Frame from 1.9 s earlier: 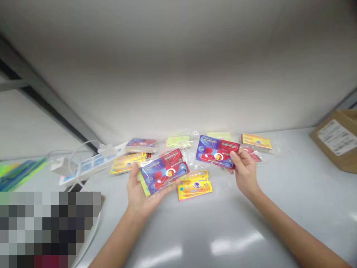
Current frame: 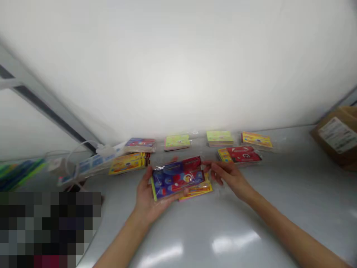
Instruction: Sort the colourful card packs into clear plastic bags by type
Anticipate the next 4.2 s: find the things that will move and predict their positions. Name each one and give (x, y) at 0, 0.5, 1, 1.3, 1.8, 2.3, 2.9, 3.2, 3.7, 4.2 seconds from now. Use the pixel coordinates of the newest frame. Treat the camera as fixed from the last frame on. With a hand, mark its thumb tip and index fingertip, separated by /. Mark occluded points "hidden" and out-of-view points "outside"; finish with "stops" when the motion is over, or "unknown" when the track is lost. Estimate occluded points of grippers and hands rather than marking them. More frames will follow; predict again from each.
blue and red card pack: (186, 168) (167, 173) (168, 173) (166, 173) (163, 171) (165, 172) (169, 178) (160, 180) hidden hidden
yellow card pack: (196, 190) (196, 190) (197, 184) (198, 181) (224, 145) (208, 163) (207, 170) (190, 173) (176, 174) (168, 166)
right hand: (211, 166)/(201, 166) (211, 164)/(207, 163) (207, 178)/(204, 171) (207, 174)/(205, 166) (238, 147)/(235, 150) (220, 156)/(219, 158) (219, 158)/(216, 161) (213, 166)/(205, 159) (217, 162)/(210, 161) (206, 177)/(204, 169)

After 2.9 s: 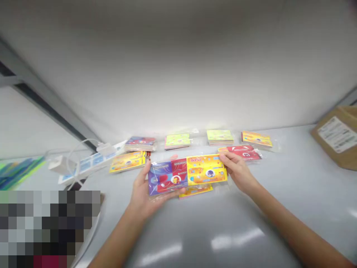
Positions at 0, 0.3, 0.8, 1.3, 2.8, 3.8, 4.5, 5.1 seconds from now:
clear plastic bag of cards: (170, 176) (172, 176) (170, 175) (164, 169) (164, 169) (169, 175) (177, 180) (163, 167)
blue and red card pack: (168, 176) (160, 179) hidden hidden hidden hidden hidden hidden
yellow card pack: (206, 169) (189, 171) (175, 172) (167, 165) (167, 166) (166, 172) hidden hidden
yellow card pack: (196, 189) (196, 189) (196, 189) (195, 183) (210, 157) (205, 164) (172, 178) (160, 166)
left hand: (154, 162)/(173, 160) (155, 163)/(173, 161) (152, 163)/(170, 159) (141, 160)/(158, 153) (143, 160)/(159, 156) (153, 162)/(170, 158) (164, 169)/(178, 161) (146, 162)/(158, 158)
right hand: (219, 157)/(215, 160) (213, 165)/(205, 158) (217, 161)/(209, 160) (206, 176)/(203, 167) (227, 150)/(229, 151) (220, 154)/(217, 154) (209, 169)/(200, 155) (203, 181)/(200, 173)

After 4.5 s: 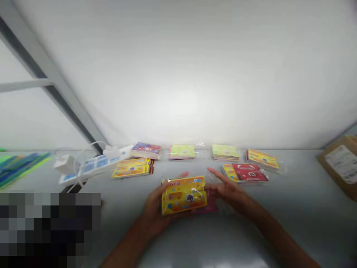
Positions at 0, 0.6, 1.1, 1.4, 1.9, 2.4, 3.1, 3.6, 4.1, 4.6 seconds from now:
clear plastic bag of cards: (184, 195) (170, 179) (169, 178) (169, 178) (174, 184) (176, 187) (175, 190) (179, 191) (172, 183) (172, 183)
yellow card pack: (184, 194) (170, 179) (169, 178) (169, 178) (174, 184) (175, 187) (173, 191) hidden hidden hidden
pink card pack: (208, 205) (197, 198) (198, 199) (199, 199) (215, 175) (213, 186) (207, 188) (176, 189) (171, 183) (170, 182)
left hand: (172, 181)/(186, 174) (153, 171)/(166, 169) (153, 170)/(167, 167) (154, 170)/(166, 166) (157, 173)/(173, 169) (159, 173)/(178, 169) (162, 176)/(181, 171) (165, 177)/(181, 172) (159, 174)/(167, 175) (158, 173)/(168, 172)
right hand: (218, 187)/(208, 170) (208, 198)/(206, 189) (211, 198)/(211, 192) (213, 199)/(212, 197) (230, 169)/(228, 169) (222, 174)/(224, 182) (219, 177)/(216, 182) (217, 182)/(208, 182) (208, 202)/(206, 191) (209, 198)/(209, 191)

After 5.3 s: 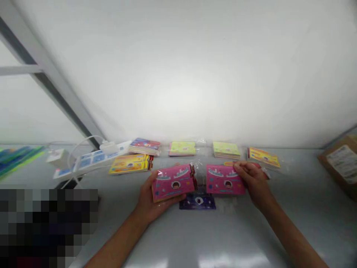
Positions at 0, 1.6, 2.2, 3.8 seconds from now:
pink card pack: (225, 179) (214, 185) (212, 181) hidden
right hand: (234, 166)/(235, 169) (224, 171)/(218, 167) (226, 172)/(226, 175) (209, 200)/(211, 191)

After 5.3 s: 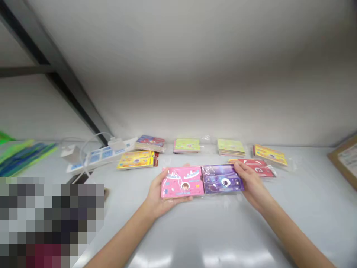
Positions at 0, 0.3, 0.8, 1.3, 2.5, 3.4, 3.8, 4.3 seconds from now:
clear plastic bag of cards: (182, 182) (183, 182) (191, 189) (192, 189) (194, 179) (194, 181) (196, 183) (196, 184)
pink card pack: (182, 182) (182, 182) (175, 190) hidden hidden hidden hidden hidden
purple card pack: (223, 179) (222, 178) (200, 189) (194, 188) (192, 178) (191, 182) (193, 184) (193, 185)
left hand: (172, 169)/(188, 167) (171, 169)/(186, 166) (181, 175)/(195, 171) (179, 174)/(194, 169) (191, 183)/(181, 162) (198, 199)/(191, 171) stops
right hand: (234, 164)/(229, 164) (235, 164)/(230, 166) (219, 179)/(219, 186) (220, 180)/(214, 179) (222, 174)/(215, 180) (235, 176)/(218, 176) (226, 185)/(239, 202) (219, 188)/(223, 198)

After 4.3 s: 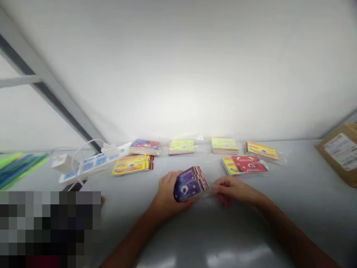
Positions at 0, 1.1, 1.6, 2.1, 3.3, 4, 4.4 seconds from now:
right hand: (213, 187)/(217, 196) (219, 194)/(217, 193) (217, 190)/(217, 191) (222, 170)/(220, 171) (217, 179)/(214, 179) (216, 195)/(210, 190) (215, 193)/(214, 193)

